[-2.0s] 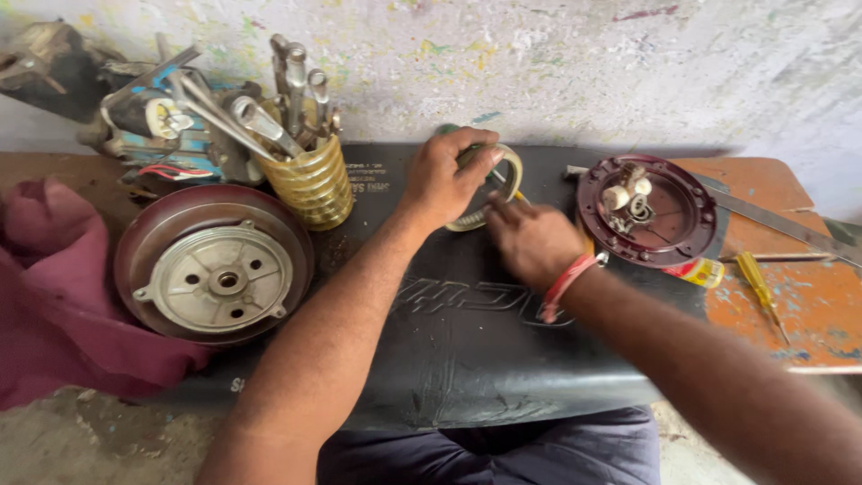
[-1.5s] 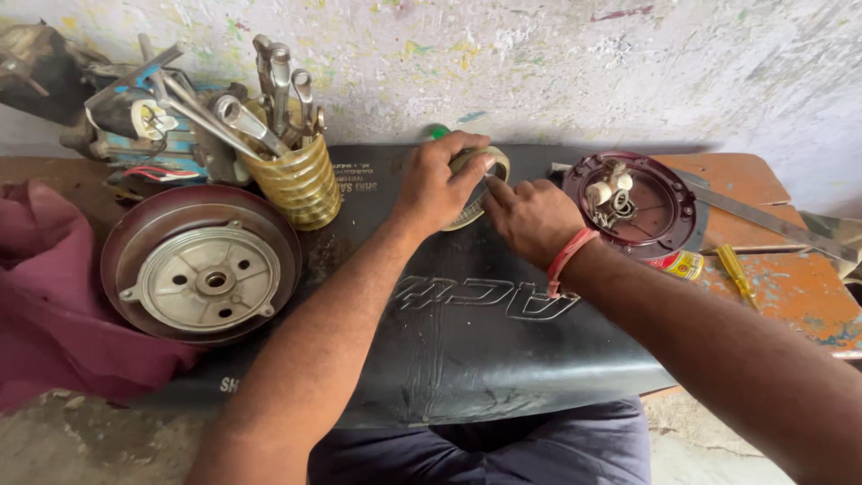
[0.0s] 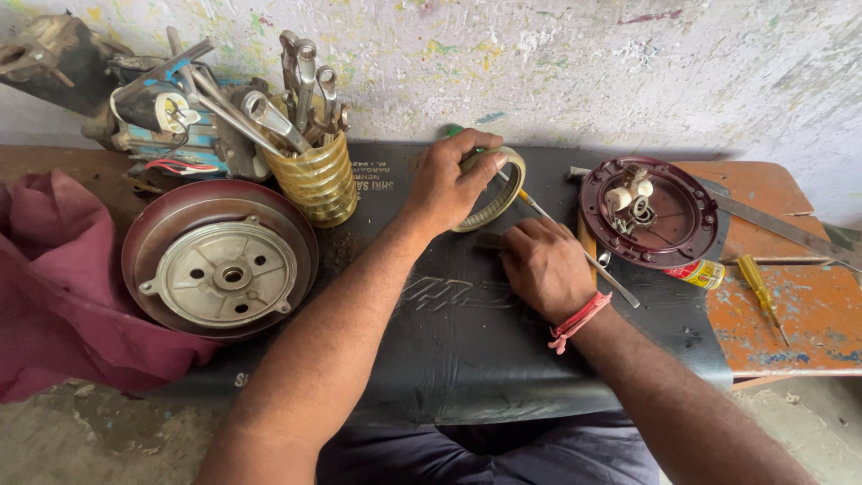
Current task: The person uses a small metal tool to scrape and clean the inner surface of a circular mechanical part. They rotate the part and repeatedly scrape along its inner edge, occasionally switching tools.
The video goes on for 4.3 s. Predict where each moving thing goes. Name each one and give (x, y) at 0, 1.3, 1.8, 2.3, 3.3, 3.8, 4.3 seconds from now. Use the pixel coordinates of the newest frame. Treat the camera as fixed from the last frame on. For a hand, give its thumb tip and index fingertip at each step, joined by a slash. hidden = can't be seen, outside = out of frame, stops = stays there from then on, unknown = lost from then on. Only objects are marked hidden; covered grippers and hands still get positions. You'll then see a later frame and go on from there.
small dark flat scraper: (492, 241) (471, 227) (466, 241) (467, 243) (476, 228) (492, 192) hidden
right hand: (505, 253)/(509, 246) (469, 239)/(461, 216) (472, 226)/(463, 212) (463, 237)/(457, 219) (474, 235)/(461, 210) (499, 226)/(488, 214) (503, 223)/(495, 209)

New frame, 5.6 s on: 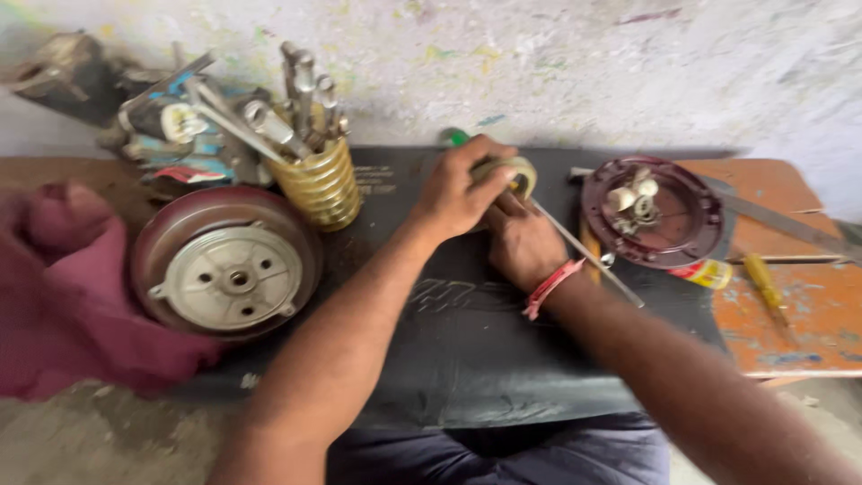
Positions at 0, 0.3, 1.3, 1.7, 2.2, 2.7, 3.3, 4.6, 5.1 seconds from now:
small dark flat scraper: hidden (469, 242) (479, 250) (484, 235) (492, 215) (500, 194) (467, 236) hidden hidden
left hand: (506, 171)/(506, 156) (501, 172)/(500, 157) (508, 170)/(505, 154) (508, 170)/(506, 155) (514, 192)/(493, 156) (503, 161)/(495, 158) (497, 163)/(498, 159) (505, 172)/(502, 165) (505, 169)/(505, 161)
right hand: (492, 226)/(488, 202) (469, 231)/(465, 215) (479, 223)/(477, 218) (513, 225)/(502, 205) (479, 244)/(463, 217) (506, 232)/(498, 214) (471, 232)/(470, 217) (507, 235)/(495, 207) (485, 233)/(476, 216)

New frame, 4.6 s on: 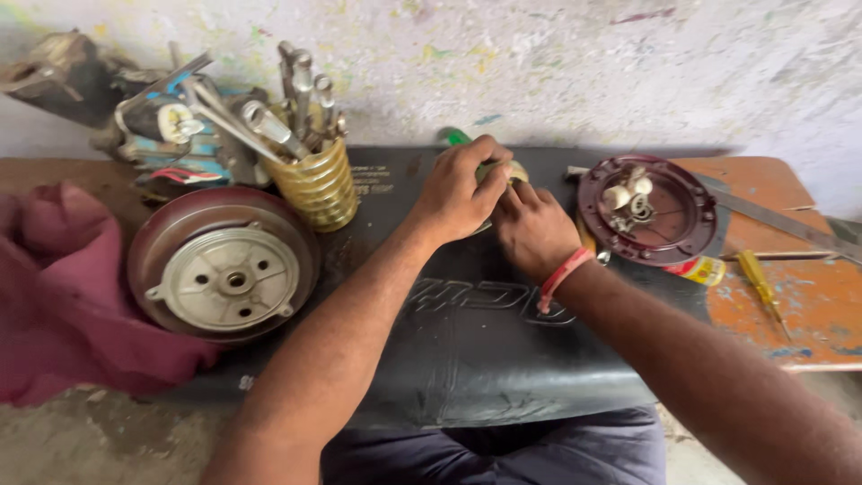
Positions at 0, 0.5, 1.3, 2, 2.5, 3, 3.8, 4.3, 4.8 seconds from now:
small dark flat scraper: hidden hidden hidden hidden hidden hidden hidden (467, 233) (469, 252)
left hand: (505, 168)/(502, 160) (505, 165)/(506, 156) (507, 165)/(508, 154) (509, 168)/(505, 156) (531, 196)/(505, 157) (514, 175)/(500, 169) (511, 166)/(522, 154) stops
right hand: (507, 231)/(495, 202) (485, 230)/(476, 212) (498, 214)/(492, 200) (484, 221)/(477, 205) (482, 246)/(471, 221) (509, 225)/(494, 204) (494, 238)/(485, 207) (469, 230)/(465, 217) (468, 236)/(467, 223)

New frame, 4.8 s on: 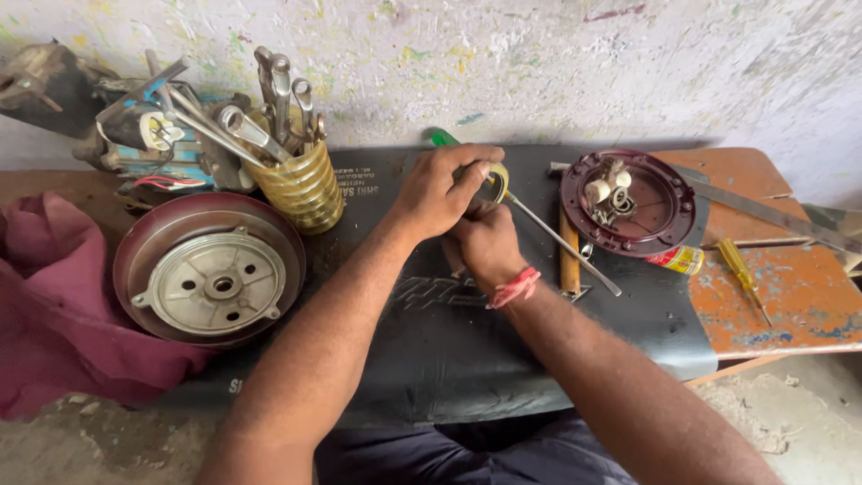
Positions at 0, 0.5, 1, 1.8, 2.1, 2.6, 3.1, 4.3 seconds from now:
small dark flat scraper: (454, 252) (458, 251) (462, 232) (460, 230) hidden hidden hidden (455, 249)
left hand: (485, 166)/(498, 156) (489, 167)/(502, 157) (489, 168)/(501, 156) (488, 165)/(501, 154) (487, 171)/(498, 159) (501, 195)/(480, 152) (499, 173)/(492, 158) (492, 172)/(491, 158)
right hand: (453, 236)/(452, 224) (451, 227)/(449, 226) (456, 236)/(452, 216) (452, 232)/(447, 221) (471, 234)/(468, 210) (457, 240)/(447, 228) (489, 221)/(477, 203) (462, 235)/(455, 219)

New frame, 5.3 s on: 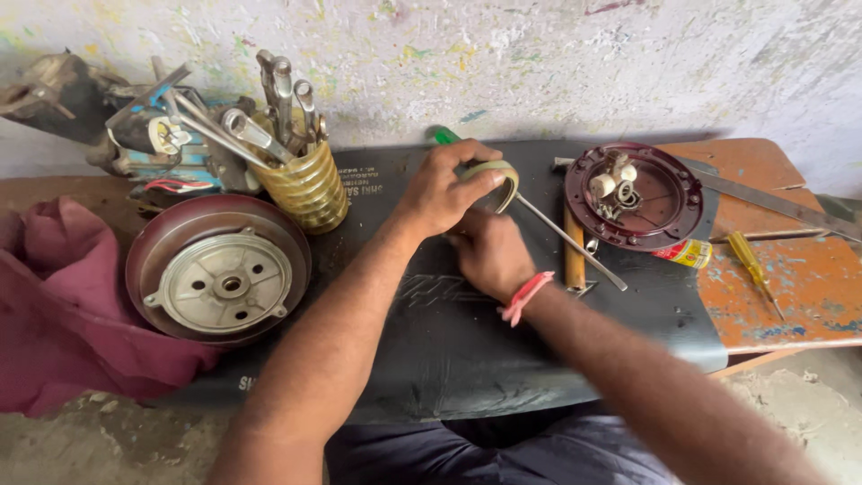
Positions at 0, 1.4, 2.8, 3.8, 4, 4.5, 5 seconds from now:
left hand: (500, 177)/(497, 160) (505, 173)/(482, 159) (488, 164)/(493, 150) (491, 163)/(499, 150) (494, 164)/(500, 151) (504, 179)/(496, 160) (499, 172)/(484, 148)
right hand: (460, 243)/(456, 224) (500, 219)/(490, 198) (475, 232)/(466, 207) (455, 232)/(451, 225) (494, 217)/(486, 195) (479, 229)/(467, 216) (498, 221)/(489, 199)

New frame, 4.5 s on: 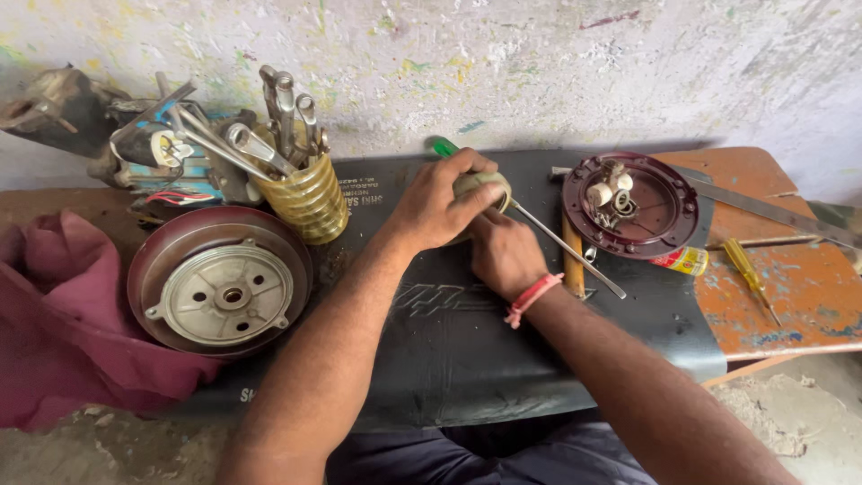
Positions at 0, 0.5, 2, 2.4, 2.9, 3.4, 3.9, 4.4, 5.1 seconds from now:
small dark flat scraper: (462, 236) hidden hidden hidden (460, 236) (457, 242) (453, 249) (456, 255) (461, 264)
left hand: (498, 190)/(490, 171) (493, 184)/(478, 160) (485, 179)/(484, 169) (481, 180)/(481, 167) (495, 195)/(484, 177) (491, 194)/(472, 168) (487, 189)/(484, 175) stops
right hand: (475, 239)/(463, 226) (493, 231)/(484, 209) (474, 230)/(467, 212) (481, 236)/(471, 214) (476, 246)/(465, 224) (490, 234)/(480, 212) (454, 250)/(448, 231) (477, 235)/(470, 222) (450, 243)/(450, 228)

